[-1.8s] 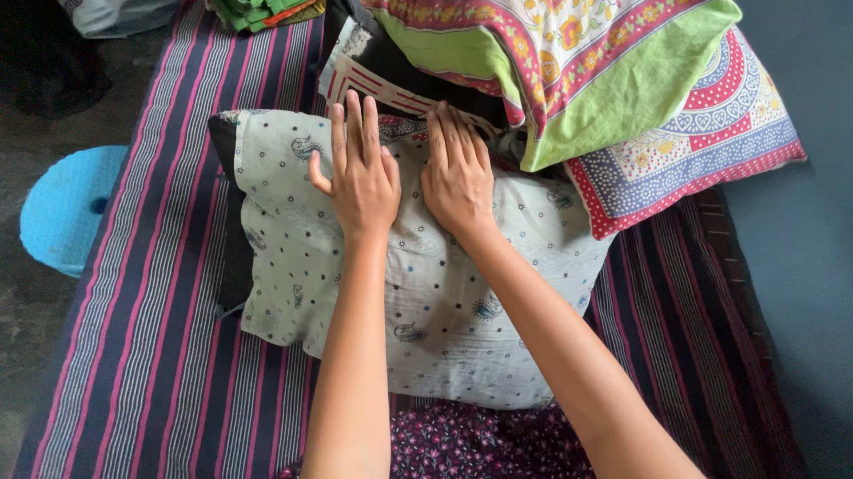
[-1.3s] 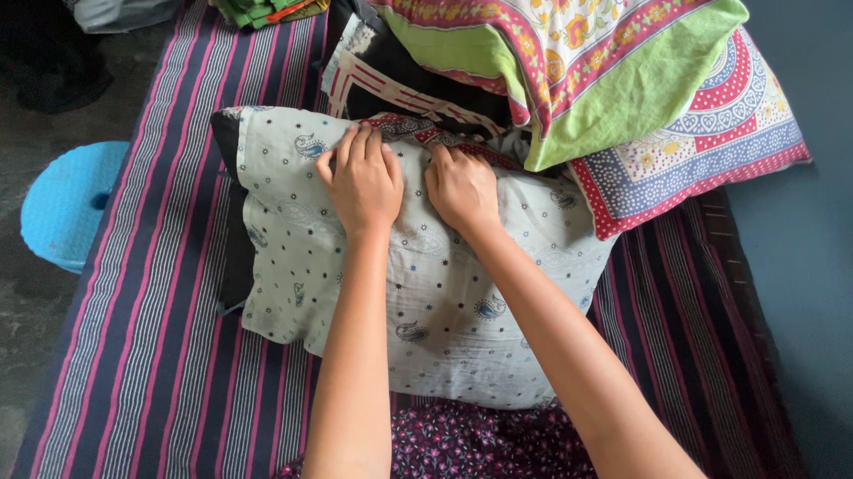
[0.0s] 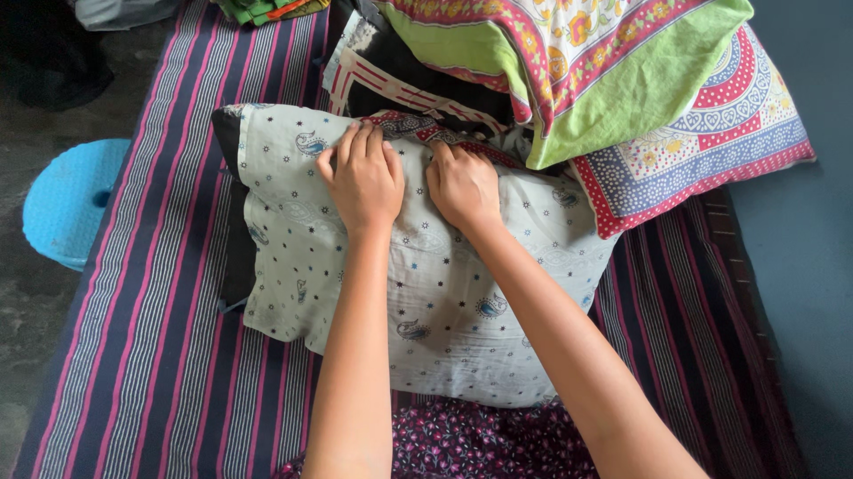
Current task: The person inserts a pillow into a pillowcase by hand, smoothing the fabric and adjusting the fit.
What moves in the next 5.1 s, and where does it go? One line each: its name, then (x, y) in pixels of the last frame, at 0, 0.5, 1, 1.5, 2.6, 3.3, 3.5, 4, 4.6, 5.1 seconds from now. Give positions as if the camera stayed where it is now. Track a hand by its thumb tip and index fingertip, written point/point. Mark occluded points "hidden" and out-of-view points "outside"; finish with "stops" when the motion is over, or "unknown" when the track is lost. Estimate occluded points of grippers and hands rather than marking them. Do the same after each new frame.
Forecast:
grey patterned pillowcase: (421, 262) (420, 262) (409, 265) (409, 264) (299, 206) (375, 275) (375, 273) (374, 274) (375, 273) (369, 286)
black pillow: (236, 243) (233, 246) (228, 199) (230, 198) hidden (374, 88) (372, 87) (372, 85) (370, 81) (358, 76)
left hand: (384, 143)/(375, 129) (339, 148)/(292, 126) (245, 210)/(232, 207) (250, 209)/(236, 215) outside (438, 148)/(421, 114) (438, 148)/(418, 110) (438, 149)/(418, 108) (435, 139)/(401, 101) (416, 114)/(400, 94)
right hand: (433, 161)/(436, 148) (432, 164)/(434, 148) (429, 164)/(430, 151) (424, 163)/(429, 151) (492, 234)/(497, 213) (482, 235)/(495, 237) (484, 236)/(497, 237) (486, 237)/(499, 230) (484, 234)/(498, 234) (453, 141)/(482, 72)

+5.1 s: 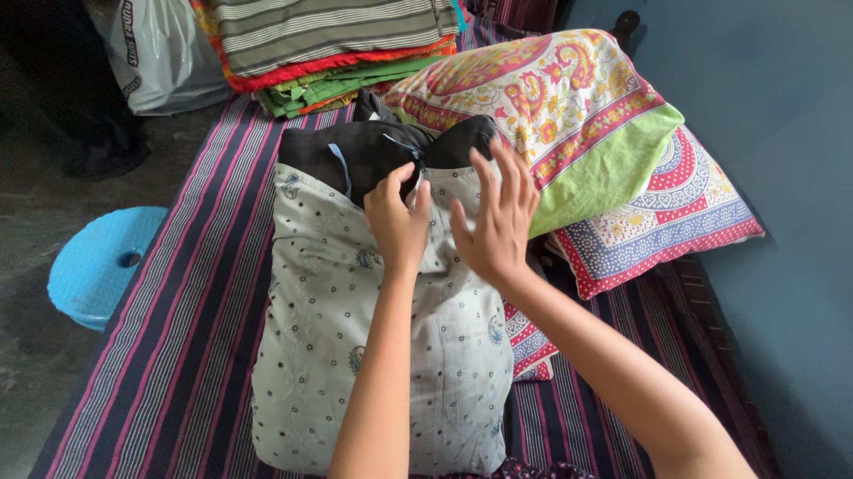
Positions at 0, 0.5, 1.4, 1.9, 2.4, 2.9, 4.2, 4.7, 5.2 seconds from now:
grey patterned pillowcase: (376, 330) (380, 332) (386, 340) (387, 339) (393, 340) (392, 338) (392, 342) (392, 334) (392, 334)
black pillow: (377, 153) (373, 155) (376, 163) (371, 162) (371, 164) (381, 161) (388, 172) (386, 164) (385, 162)
left hand: (423, 183)/(410, 167) (414, 185)/(409, 172) (423, 206)/(422, 168) (444, 198)/(441, 182) (480, 198)/(472, 191) (446, 210)/(441, 209) (449, 240)/(440, 242) (462, 213)/(460, 200) (462, 206)/(467, 186)
right hand: (454, 206)/(477, 154) (446, 198)/(460, 156) (466, 253)/(471, 230) (477, 220)/(486, 203) (468, 228)/(484, 209) (456, 251)/(471, 247) (457, 260)/(458, 253) (473, 233)/(484, 224) (493, 213)/(492, 199)

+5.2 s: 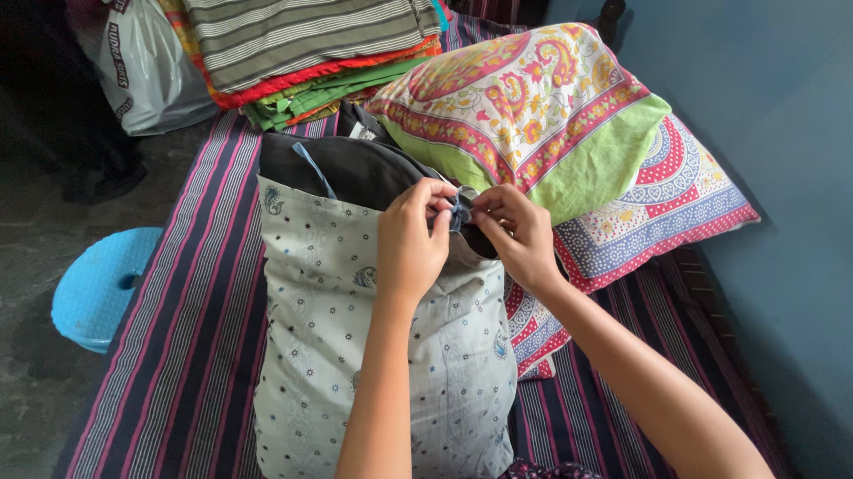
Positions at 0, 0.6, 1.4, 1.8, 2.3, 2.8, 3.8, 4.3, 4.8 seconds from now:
left hand: (447, 211)/(450, 191) (449, 199)/(437, 170) (470, 199)/(470, 203) (469, 202)/(463, 199) (472, 202)/(467, 199) (477, 204)/(470, 204) (477, 208)/(475, 205) (472, 206)/(470, 203) (465, 204)/(465, 203)
right hand: (479, 216)/(478, 202) (474, 210)/(472, 208) (489, 201)/(484, 191) (486, 202)/(488, 193) (487, 207)/(490, 199) (489, 206)/(491, 197) (485, 212)/(487, 202) (483, 209)/(490, 203) (494, 203)/(497, 191)

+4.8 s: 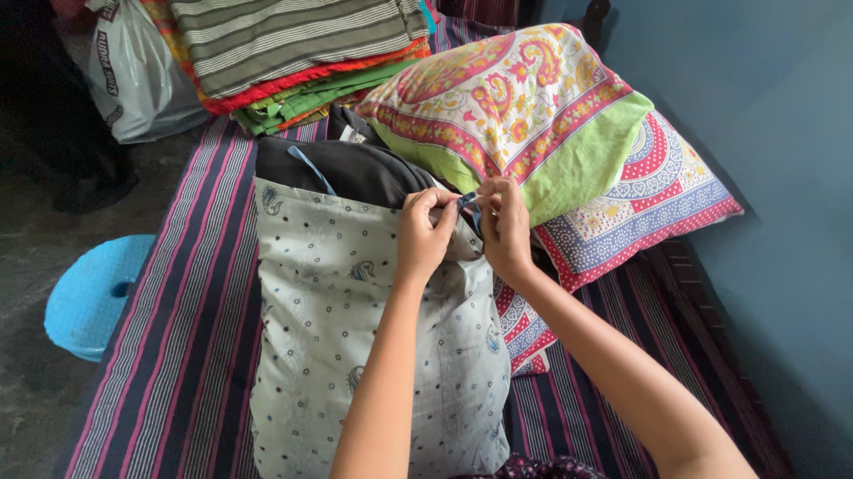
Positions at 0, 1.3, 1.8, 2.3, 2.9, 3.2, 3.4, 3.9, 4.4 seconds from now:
right hand: (484, 203)/(487, 191) (476, 210)/(474, 195) (481, 206)/(482, 196) (473, 200)/(469, 191) (472, 202)/(474, 196) (469, 203)/(474, 196) (471, 204)/(475, 195) (478, 200)/(481, 182) (470, 203)/(473, 193)

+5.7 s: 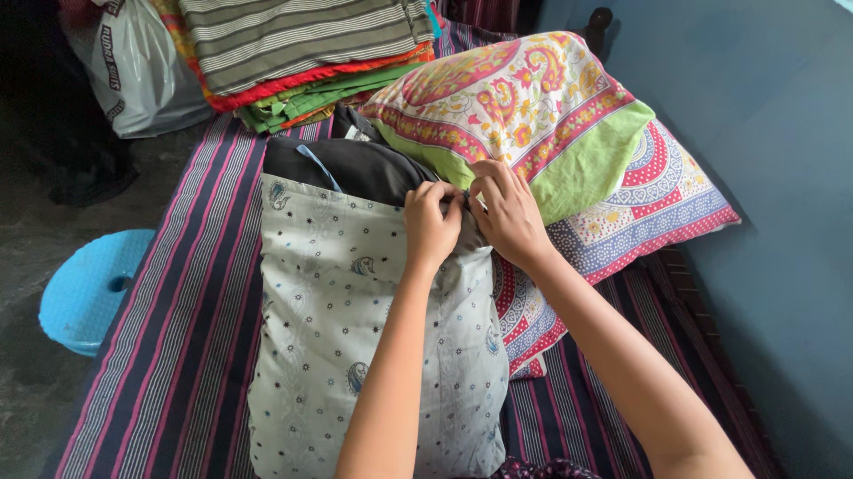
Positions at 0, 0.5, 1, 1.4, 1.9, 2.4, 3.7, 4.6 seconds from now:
left hand: (460, 196)/(456, 195) (465, 200)/(465, 198) (470, 195)/(465, 195) (477, 197)/(469, 199) (474, 200)/(465, 202) (480, 200)/(476, 197) stops
right hand: (472, 199)/(475, 188) (478, 197)/(476, 186) (491, 196)/(488, 188) (488, 202)/(488, 191) (478, 203)/(484, 187) (490, 203)/(489, 185) (487, 199)/(487, 190) (491, 207)/(490, 184)

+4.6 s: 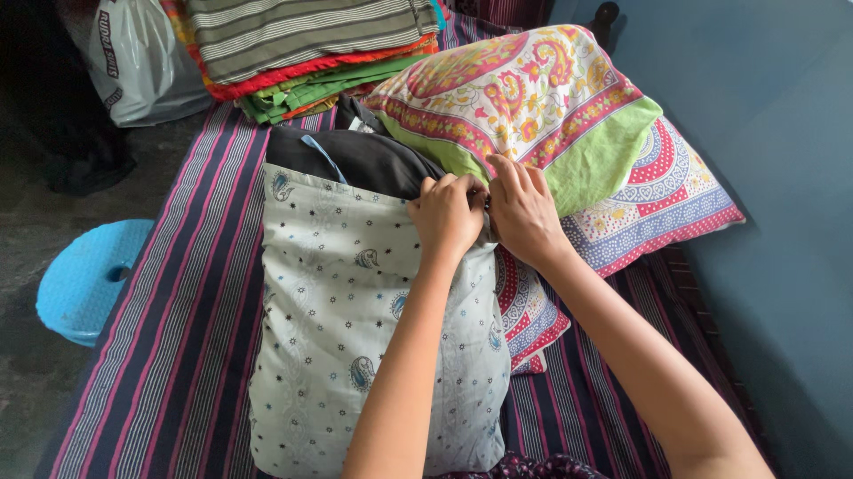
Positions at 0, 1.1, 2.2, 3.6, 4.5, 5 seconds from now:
black pillow: (369, 162) (369, 162) (373, 163) (372, 164) (381, 163) (393, 185)
left hand: (483, 194)/(479, 193) (481, 194)/(473, 196) (478, 189)/(473, 190) (478, 202)/(470, 161) (468, 212)/(450, 173) (455, 265)/(461, 262)
right hand: (493, 202)/(493, 179) (493, 199)/(494, 193) (508, 172)/(511, 169) (494, 187)/(487, 181) (495, 210)/(500, 166) (503, 219)/(499, 174)

